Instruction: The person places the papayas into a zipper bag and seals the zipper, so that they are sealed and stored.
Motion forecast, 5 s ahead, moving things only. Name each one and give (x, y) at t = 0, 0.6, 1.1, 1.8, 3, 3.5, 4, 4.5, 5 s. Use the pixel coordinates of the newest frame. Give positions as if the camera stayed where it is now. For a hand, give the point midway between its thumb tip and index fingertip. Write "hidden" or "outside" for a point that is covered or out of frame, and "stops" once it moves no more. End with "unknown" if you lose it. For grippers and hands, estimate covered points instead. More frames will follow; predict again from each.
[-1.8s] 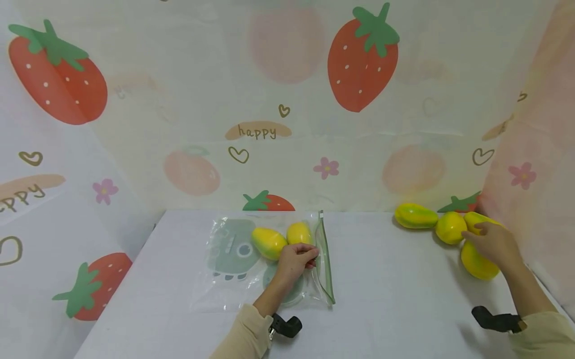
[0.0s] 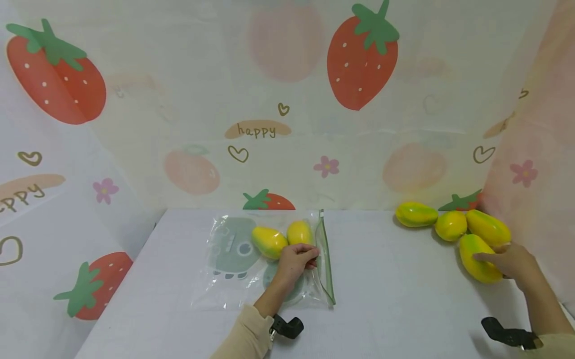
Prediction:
yellow papaya: (479, 258) (471, 256) (441, 246) (401, 239) (347, 245) (333, 245) (324, 243) (314, 239) (305, 237)
right hand: (468, 248) (462, 246) (434, 239) (393, 231) (343, 237) (330, 238) (326, 236) (323, 239) (320, 240)

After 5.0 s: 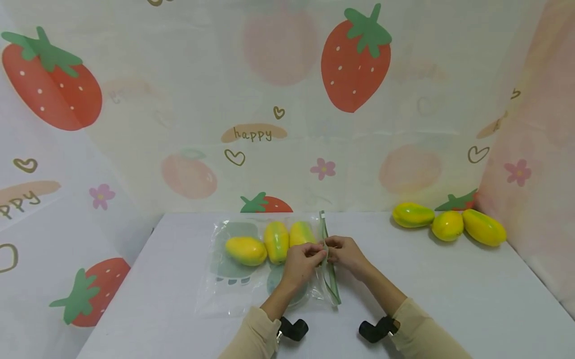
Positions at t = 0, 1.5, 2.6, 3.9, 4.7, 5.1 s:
right hand: (318, 242) (344, 225) (373, 210) (392, 211) stops

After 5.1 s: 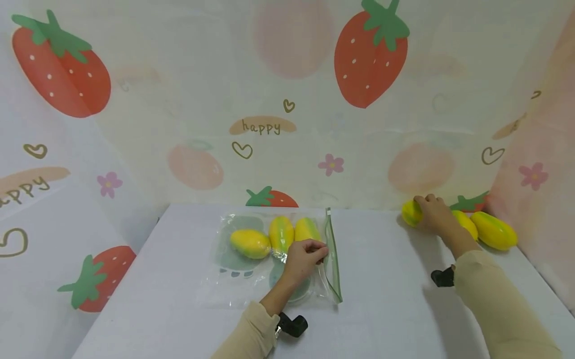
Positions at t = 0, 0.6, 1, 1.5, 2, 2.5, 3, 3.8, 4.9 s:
yellow papaya: (418, 214) (415, 212) (411, 216) (404, 224) (393, 229) (382, 234) (366, 236) (339, 246) (325, 243)
right hand: (403, 209) (402, 208) (397, 208) (390, 213) (382, 216) (371, 219) (357, 221) (333, 230) (325, 231)

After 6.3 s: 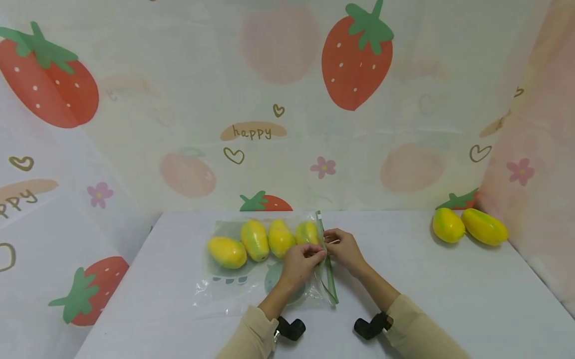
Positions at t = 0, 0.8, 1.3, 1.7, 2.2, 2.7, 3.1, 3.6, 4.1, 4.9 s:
right hand: (317, 236) (321, 231) (340, 219) (362, 210) (391, 201) (418, 202) (432, 209) (435, 216) stops

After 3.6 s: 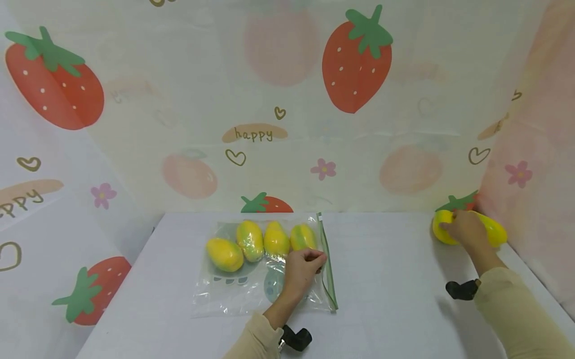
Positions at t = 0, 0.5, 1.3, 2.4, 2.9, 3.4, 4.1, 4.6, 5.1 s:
yellow papaya: (447, 227) (447, 227) (446, 228) (407, 242) (387, 247) (366, 256) (346, 275) (334, 275) (327, 273)
right hand: (435, 218) (433, 219) (432, 220) (398, 233) (380, 239) (361, 248) (340, 263) (332, 261) (334, 259)

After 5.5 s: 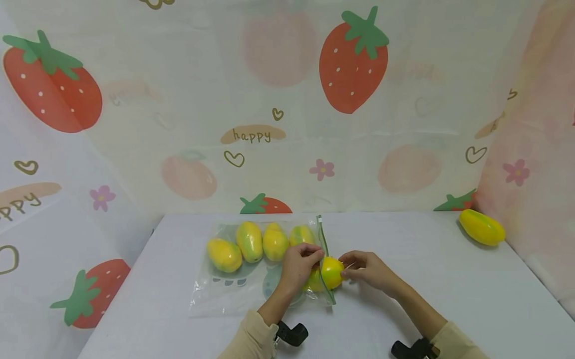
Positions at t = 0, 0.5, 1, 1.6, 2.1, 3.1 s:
yellow papaya: (322, 274) (314, 279) (296, 284) stops
right hand: (332, 261) (327, 264) (320, 271) (326, 263) (349, 238) (395, 206)

